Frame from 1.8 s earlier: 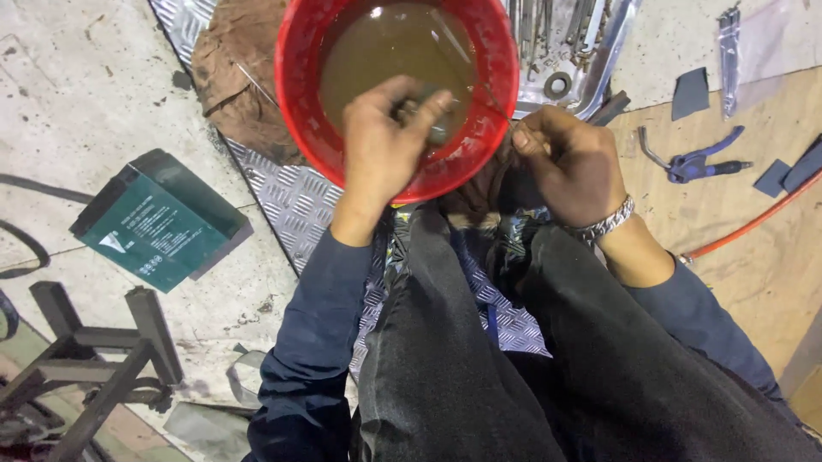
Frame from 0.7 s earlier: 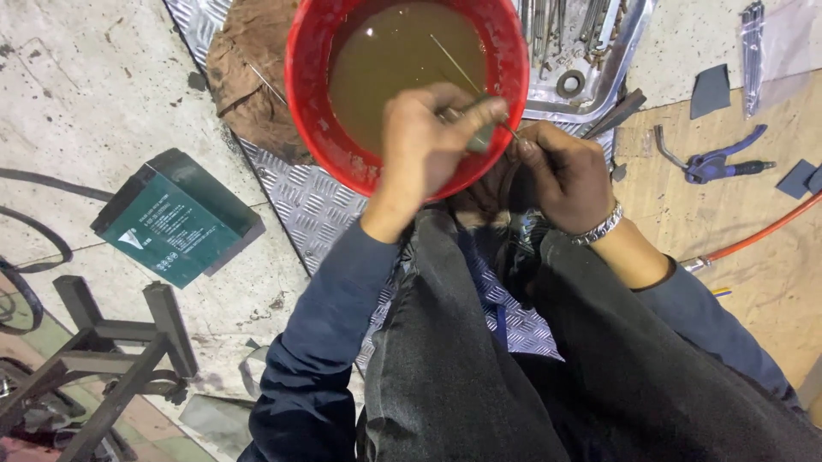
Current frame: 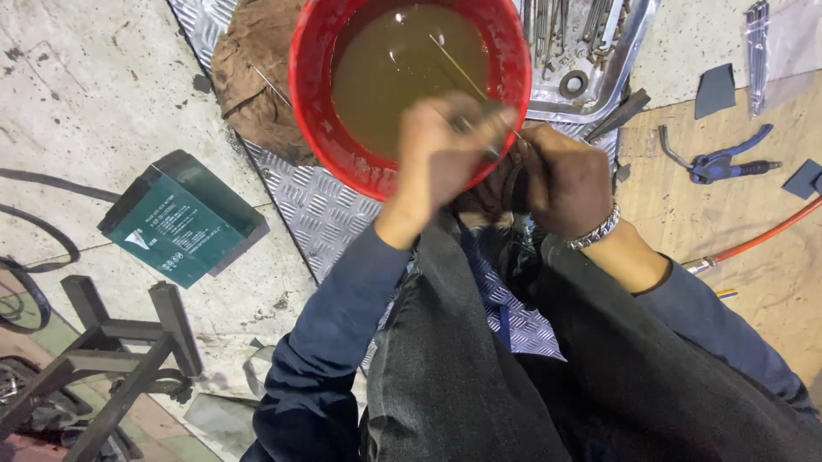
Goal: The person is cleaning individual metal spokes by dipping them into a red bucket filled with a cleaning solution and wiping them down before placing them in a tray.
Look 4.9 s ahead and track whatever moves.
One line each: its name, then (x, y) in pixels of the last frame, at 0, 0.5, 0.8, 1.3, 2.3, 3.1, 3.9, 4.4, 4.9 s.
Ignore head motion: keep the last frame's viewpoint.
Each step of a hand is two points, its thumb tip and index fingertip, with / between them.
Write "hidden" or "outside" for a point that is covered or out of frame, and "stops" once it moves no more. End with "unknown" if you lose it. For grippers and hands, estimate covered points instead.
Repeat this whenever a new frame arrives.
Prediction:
folded grey sandpaper piece: (488, 128) (490, 123) (501, 127) (439, 72) (270, 168) (178, 193) (162, 255) (216, 267) (139, 300)
shiny metal spoke: (272, 85) (272, 85) (272, 85) (272, 85) (272, 85) hidden (288, 219) (301, 259) (265, 271)
left hand: (513, 112)/(492, 121) (515, 100)/(490, 122) (520, 113)/(484, 137) (450, 36)/(424, 68) (261, 145)/(259, 162) (152, 177)/(174, 201) (130, 250)/(150, 240) (210, 263)/(214, 256) (114, 294)/(152, 290)
right hand: (520, 141)/(513, 146) (530, 141)/(523, 162) (530, 138)/(523, 163) (525, 144)/(517, 164) (459, 154)/(491, 123) (323, 142)/(323, 110) (218, 246)/(220, 243) (253, 272)/(255, 259) (323, 262)/(307, 255)

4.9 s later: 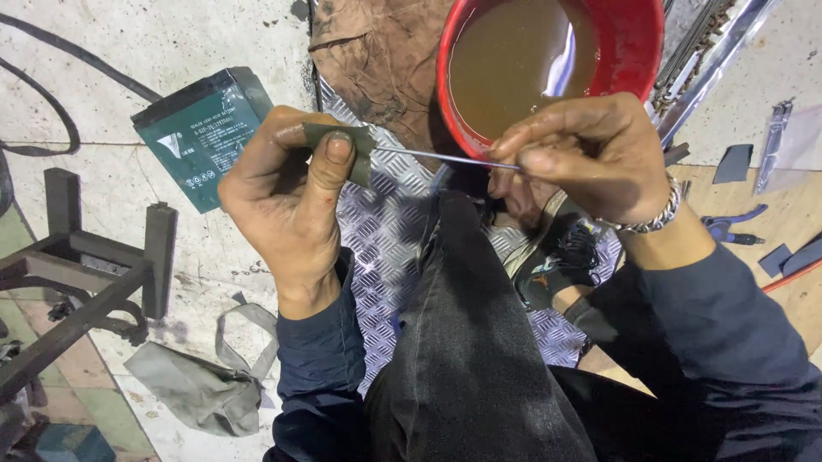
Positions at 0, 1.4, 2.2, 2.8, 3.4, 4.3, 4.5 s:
folded grey sandpaper piece: (344, 149) (570, 118) (590, 115) (590, 119) (582, 116) (575, 97) (573, 96)
shiny metal spoke: (462, 160) (636, 101) (625, 121) (627, 120) (632, 118) stops
left hand: (342, 129)/(346, 147) (579, 117)/(567, 104) (617, 103)/(595, 107) (618, 104)/(597, 111) (605, 101)/(583, 107) (600, 83)/(576, 97) (603, 83)/(579, 98)
right hand: (523, 166)/(507, 156) (626, 147)/(606, 164) (611, 154)/(600, 163) (615, 153)/(600, 167) (616, 152)/(605, 165) (621, 154)/(605, 159) (620, 154)/(611, 159)

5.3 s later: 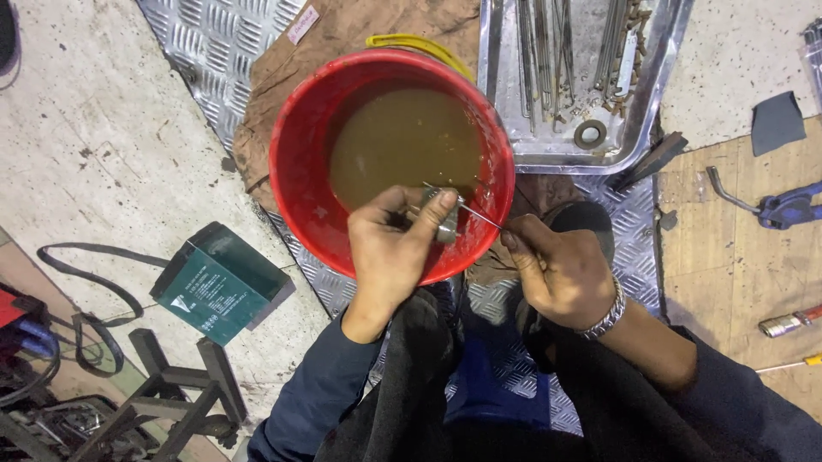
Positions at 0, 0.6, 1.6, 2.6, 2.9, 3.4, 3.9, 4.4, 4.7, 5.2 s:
folded grey sandpaper piece: (442, 214) (444, 213) (419, 196) (370, 193) (361, 196) (383, 225) (395, 223) (399, 223) stops
shiny metal spoke: (479, 216) (481, 215) (473, 211) (473, 202) (467, 200) (451, 197) (466, 193) (499, 192) (493, 186) (497, 184)
left hand: (464, 196)/(449, 210) (464, 194)/(448, 207) (428, 174)/(412, 192) (364, 173)/(358, 189) (358, 174)/(352, 190) (382, 212)/(378, 220) (395, 210)/(390, 215) (399, 210)/(399, 212) stops
right hand: (514, 232)/(504, 245) (508, 221)/(504, 257) (512, 235)/(501, 230) (514, 235)/(507, 238) (443, 204)/(450, 205) (486, 256)/(465, 258) (483, 265)/(479, 250) (492, 248)/(487, 233) (489, 267)/(476, 212) (491, 258)/(489, 216)

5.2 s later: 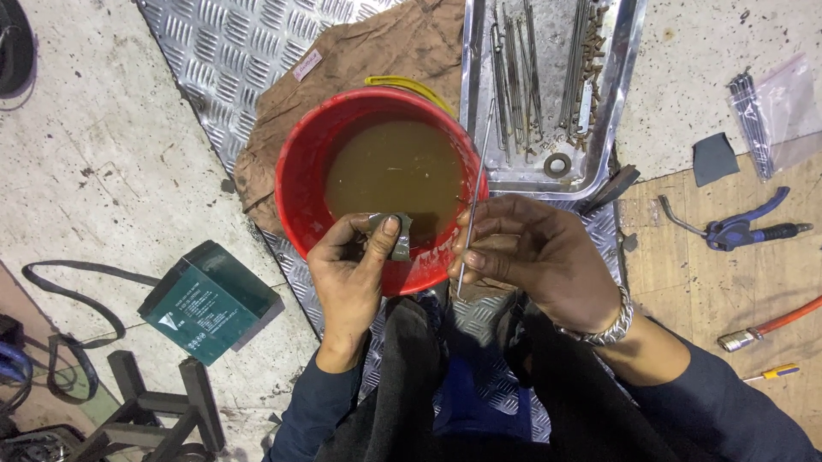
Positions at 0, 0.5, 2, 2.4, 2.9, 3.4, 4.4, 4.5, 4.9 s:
folded grey sandpaper piece: (394, 235) (393, 235) (369, 225) (443, 244) (433, 231) (422, 224) (442, 236) (444, 240) (436, 233)
shiny metal spoke: (475, 200) (476, 212) (443, 230) (452, 232) (461, 237) stops
left hand: (393, 222)/(390, 225) (394, 223)/(392, 224) (379, 205)/(360, 193) (460, 236)/(446, 228) (432, 214)/(425, 222) (432, 197)/(426, 215) (441, 212)/(431, 229) (444, 216)/(435, 231) (436, 201)/(428, 216)
right hand: (471, 263)/(469, 227) (466, 264)/(472, 229) (501, 243)/(485, 239) (470, 248)/(453, 245) (477, 250)/(467, 253) (480, 251)/(470, 254) (481, 252)/(466, 262) (481, 252)/(466, 265) (480, 253)/(464, 270)

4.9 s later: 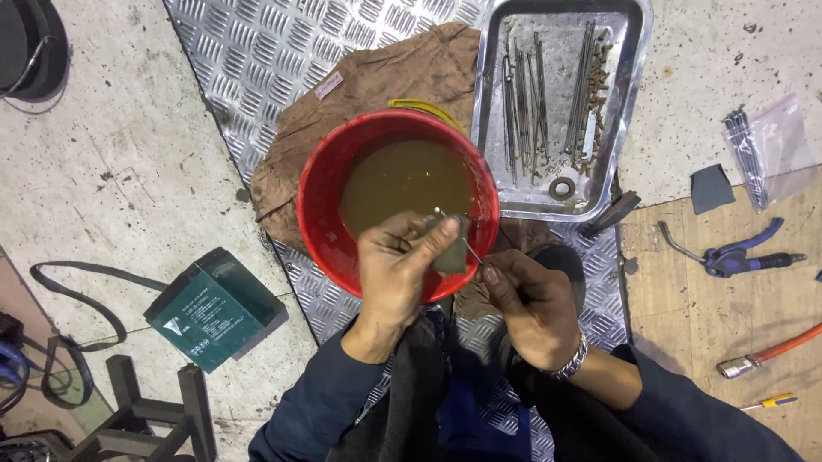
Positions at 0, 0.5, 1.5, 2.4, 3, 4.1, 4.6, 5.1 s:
folded grey sandpaper piece: (450, 245) (456, 258) (453, 256) (246, 267) (196, 298) (422, 254) (456, 247) (467, 252)
rusty metal spoke: hidden hidden hidden hidden hidden (447, 209) (466, 234) (453, 222)
left hand: (452, 215)/(442, 230) (456, 234)/(446, 247) (466, 233)/(451, 247) (229, 253)/(236, 268) (175, 285)/(177, 305) (430, 243)/(418, 244) (475, 237)/(458, 239) (481, 242)/(467, 251)
right hand: (491, 266)/(475, 282) (490, 269)/(474, 283) (485, 267)/(470, 288) (394, 246)/(388, 213) (419, 241)/(429, 214) (501, 256)/(500, 258) (502, 268)/(488, 271) (502, 263)/(493, 275)

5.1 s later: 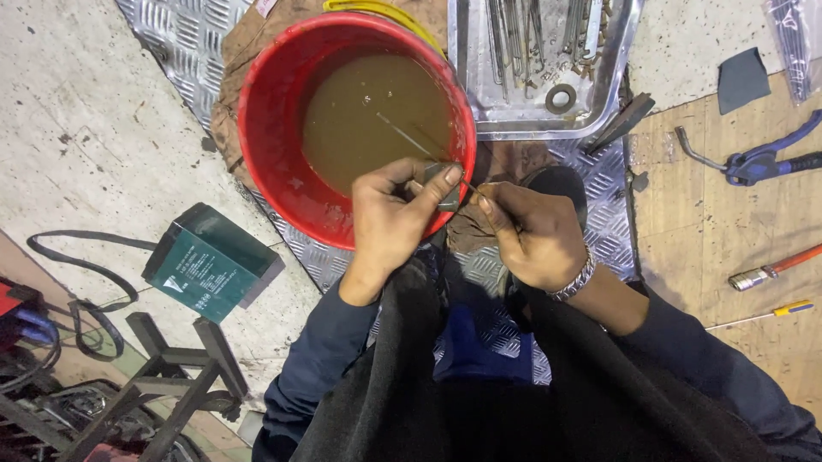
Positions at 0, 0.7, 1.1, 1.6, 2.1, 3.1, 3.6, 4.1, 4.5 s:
folded grey sandpaper piece: (444, 185) (442, 184) (443, 186) (421, 168) (440, 184) (450, 189) (441, 177) (417, 192) (439, 172)
rusty metal spoke: (425, 151) (426, 147) (420, 145) (415, 146) (410, 142) (412, 143) (408, 141) (411, 145) (409, 139)
left hand: (459, 172)/(445, 183) (456, 169)/(433, 189) (464, 170)/(437, 187) (431, 149)/(417, 167) (460, 169)/(435, 177) (467, 189)/(439, 191) (470, 180)/(442, 177) (437, 181)/(415, 167) (470, 171)/(402, 138)

